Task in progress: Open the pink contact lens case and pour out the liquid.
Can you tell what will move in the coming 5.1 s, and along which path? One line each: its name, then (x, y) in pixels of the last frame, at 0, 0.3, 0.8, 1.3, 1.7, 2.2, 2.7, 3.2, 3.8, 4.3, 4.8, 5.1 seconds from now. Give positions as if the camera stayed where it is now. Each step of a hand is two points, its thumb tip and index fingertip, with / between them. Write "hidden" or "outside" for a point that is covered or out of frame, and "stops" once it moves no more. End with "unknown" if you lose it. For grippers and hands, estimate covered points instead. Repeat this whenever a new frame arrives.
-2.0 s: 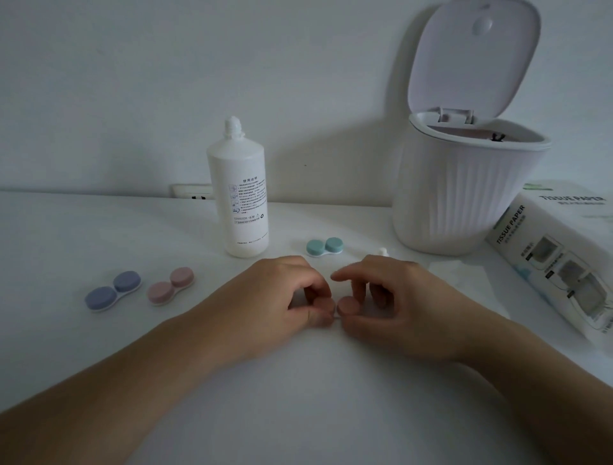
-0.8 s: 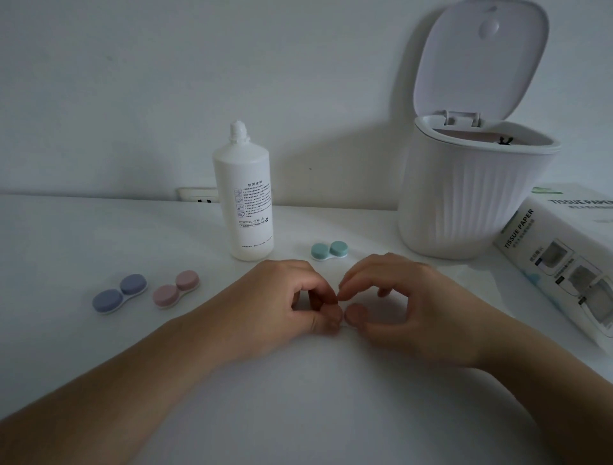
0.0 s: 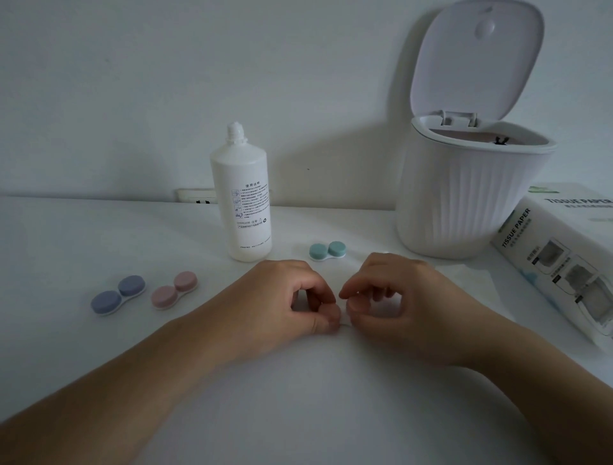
pink lens case cap: (358, 304) (371, 275) (361, 283) stops
pink lens case cap: (329, 311) (329, 311) (329, 311) (329, 311) (329, 312) (329, 312) (330, 312) (331, 314) (330, 312) (328, 300) (314, 285) (316, 286)
left hand: (342, 323)/(335, 307) (340, 326)/(336, 310) (339, 326)/(336, 311) (335, 330)/(341, 309) (338, 327)/(338, 319) (356, 340)/(331, 308) (344, 331)/(344, 301) (336, 328)/(339, 309) (339, 324)/(323, 298) (337, 311)/(337, 298) (324, 288)/(311, 277) (319, 297)/(325, 285)
right hand: (354, 311)/(342, 303) (365, 281)/(365, 273) (358, 287)/(350, 272) (352, 326)/(350, 308) (353, 325)/(356, 311) (351, 326)/(358, 312) (353, 324)/(355, 309) (352, 325)/(353, 310) (351, 325)/(353, 310) (353, 325)/(357, 313) (356, 328)/(357, 311) (356, 330)/(355, 311)

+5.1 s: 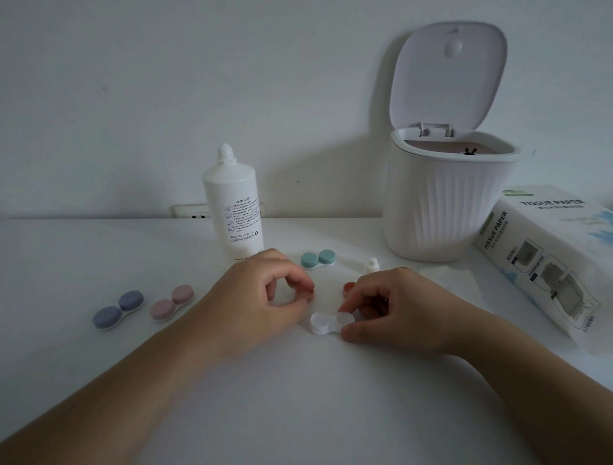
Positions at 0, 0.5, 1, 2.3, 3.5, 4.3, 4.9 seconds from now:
white contact lens case base: (332, 323) (332, 323) (331, 320) (392, 131) (443, 121) (455, 115) (418, 142)
white tissue: (455, 287) (455, 287) (455, 287) (488, 293) (501, 287) stops
left hand: (309, 304)/(314, 292) (326, 335)/(324, 320) (325, 332)/(321, 319) (380, 143)/(377, 136) (414, 105)/(415, 122) (401, 101)/(414, 121) (414, 148)/(403, 145)
right hand: (344, 334)/(343, 316) (344, 333)/(339, 316) (426, 268)/(420, 263) (437, 298)/(437, 297) (440, 294)/(440, 297) (440, 293)/(438, 296) (447, 287)/(444, 289)

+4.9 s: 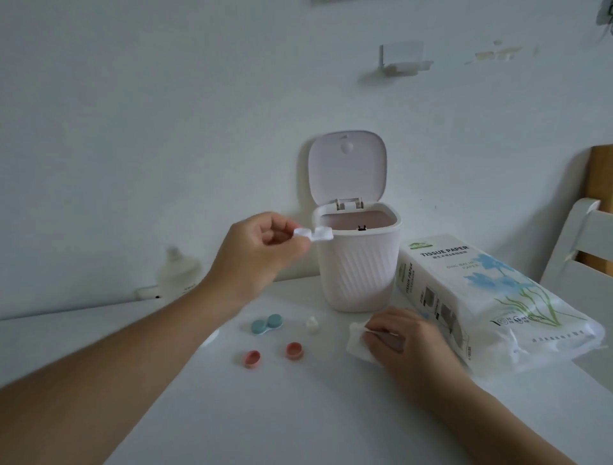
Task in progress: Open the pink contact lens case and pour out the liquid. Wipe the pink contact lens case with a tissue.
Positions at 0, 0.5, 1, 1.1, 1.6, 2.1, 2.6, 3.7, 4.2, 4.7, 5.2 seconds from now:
white contact lens case base: (313, 234) (279, 323) (267, 325) (267, 325) (270, 342) (267, 341) (266, 350) (275, 345) (281, 337) (273, 327) (274, 337)
white tissue: (366, 342) (301, 289) (280, 341) (280, 344) (288, 346) (286, 353) (283, 380) (279, 328) (290, 335) (289, 346) (295, 343)
left hand: (309, 240)/(305, 236) (273, 340)/(271, 321) (266, 340)/(268, 318) (266, 340)/(269, 317) (285, 353)/(264, 343) (283, 352)/(266, 333) (272, 353)/(272, 337) (271, 353)/(269, 319) (275, 358)/(268, 327) (268, 333)/(275, 310) (278, 344)/(281, 332)
right hand: (369, 336)/(367, 338) (311, 272)/(301, 280) (279, 323)/(271, 329) (281, 324)/(273, 336) (286, 326)/(281, 347) (283, 334)/(284, 354) (275, 359)/(301, 370) (287, 313)/(272, 335) (286, 316)/(286, 328) (284, 324)/(277, 334) (286, 315)/(282, 339)

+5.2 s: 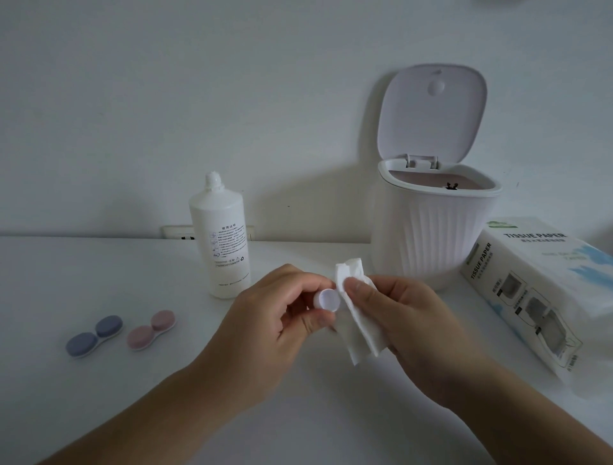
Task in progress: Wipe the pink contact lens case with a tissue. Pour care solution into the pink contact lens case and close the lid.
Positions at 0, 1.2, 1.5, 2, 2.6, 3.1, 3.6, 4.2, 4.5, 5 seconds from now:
white contact lens case base: (327, 301) (322, 307) (321, 296) (307, 282) (327, 298) (338, 292) (339, 293) (337, 290) (339, 289) (332, 302)
white tissue: (358, 313) (355, 315) (362, 301) (401, 294) (411, 364) stops
white care solution bottle: (221, 240) (221, 240) (221, 240) (221, 240) (221, 240) (221, 240) (222, 241) (246, 245) (252, 263) (249, 264)
left hand: (331, 310)/(335, 297) (331, 315)/(338, 292) (317, 297)/(325, 285) (302, 285)/(309, 267) (323, 301)/(330, 286) (250, 237)/(249, 228) (232, 253)/(208, 213) (260, 286)/(244, 220) (257, 302)/(256, 235) (244, 294)/(254, 235)
right hand: (345, 277)/(331, 305) (337, 300)/(339, 308) (356, 283)/(352, 296) (406, 290)/(406, 301) (343, 304)/(333, 294) (348, 306)/(342, 289) (342, 302)/(342, 290) (344, 300)/(341, 283) (352, 300)/(343, 280) (344, 312)/(333, 292)

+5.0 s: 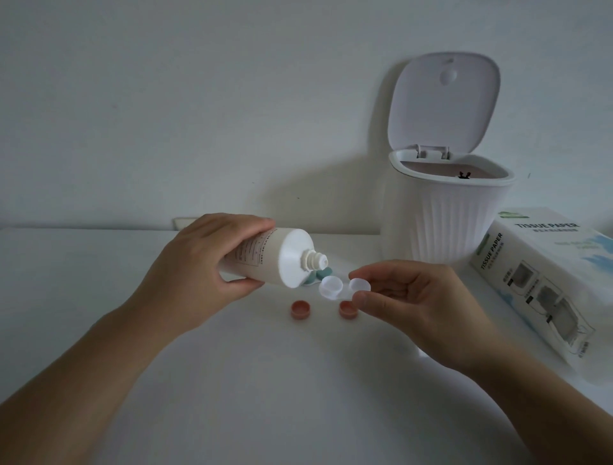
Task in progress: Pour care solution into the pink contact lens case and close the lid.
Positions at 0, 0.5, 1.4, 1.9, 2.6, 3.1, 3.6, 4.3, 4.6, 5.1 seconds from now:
white contact lens case base: (345, 289) (343, 295) (339, 300) (340, 300) (340, 299) (342, 296) (343, 292) (342, 292) (338, 304) (333, 338)
white care solution bottle: (262, 253) (260, 256) (259, 251) (260, 250) (259, 250) (259, 247) (259, 246) (255, 229) (253, 239) (255, 242)
left hand: (257, 282)/(267, 225) (256, 280)/(269, 228) (248, 265)/(271, 227) (249, 257)/(271, 226) (249, 259)/(272, 226) (246, 259)/(271, 223) (249, 264)/(266, 221) (267, 265)/(252, 208) (269, 260)/(247, 211) (270, 261)/(250, 216)
right hand: (358, 297)/(346, 279) (352, 304)/(346, 289) (348, 309)/(343, 291) (347, 306)/(344, 291) (346, 306)/(343, 291) (349, 302)/(346, 286) (351, 297)/(347, 284) (351, 299)/(345, 286) (347, 310)/(342, 294) (341, 342)/(333, 323)

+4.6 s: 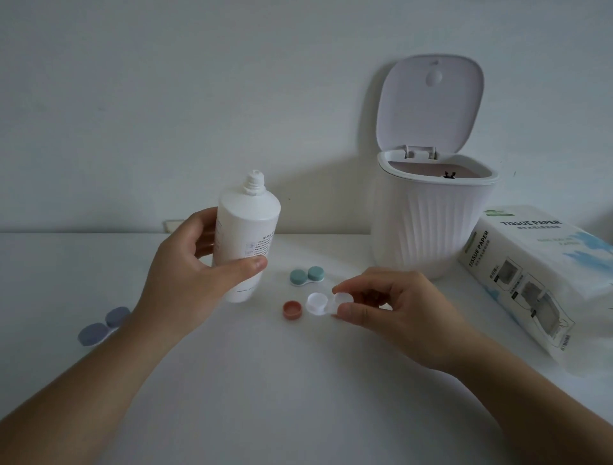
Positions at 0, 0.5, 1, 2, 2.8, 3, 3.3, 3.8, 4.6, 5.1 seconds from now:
white contact lens case base: (329, 304) (325, 337) (326, 343) (307, 339) (326, 309) (331, 302) (337, 294) (335, 303) stops
white care solution bottle: (244, 241) (246, 244) (248, 246) (249, 248) (251, 246) (256, 248) (251, 256) (258, 265) (256, 258) (255, 257)
left hand: (260, 262)/(238, 214) (261, 262)/(242, 218) (264, 265)/(244, 220) (265, 268)/(247, 222) (268, 275)/(248, 220) (264, 284)/(254, 223) (256, 289)/(254, 235) (253, 290)/(264, 240) (244, 272)/(264, 232) (242, 267)/(264, 232)
right hand: (338, 310)/(333, 294) (333, 341)/(325, 322) (334, 342)/(319, 312) (310, 374)/(310, 329) (337, 322)/(329, 303) (341, 312)/(334, 296) (348, 304)/(341, 298) (344, 311)/(339, 302) (340, 313)/(338, 304) (338, 313)/(337, 306)

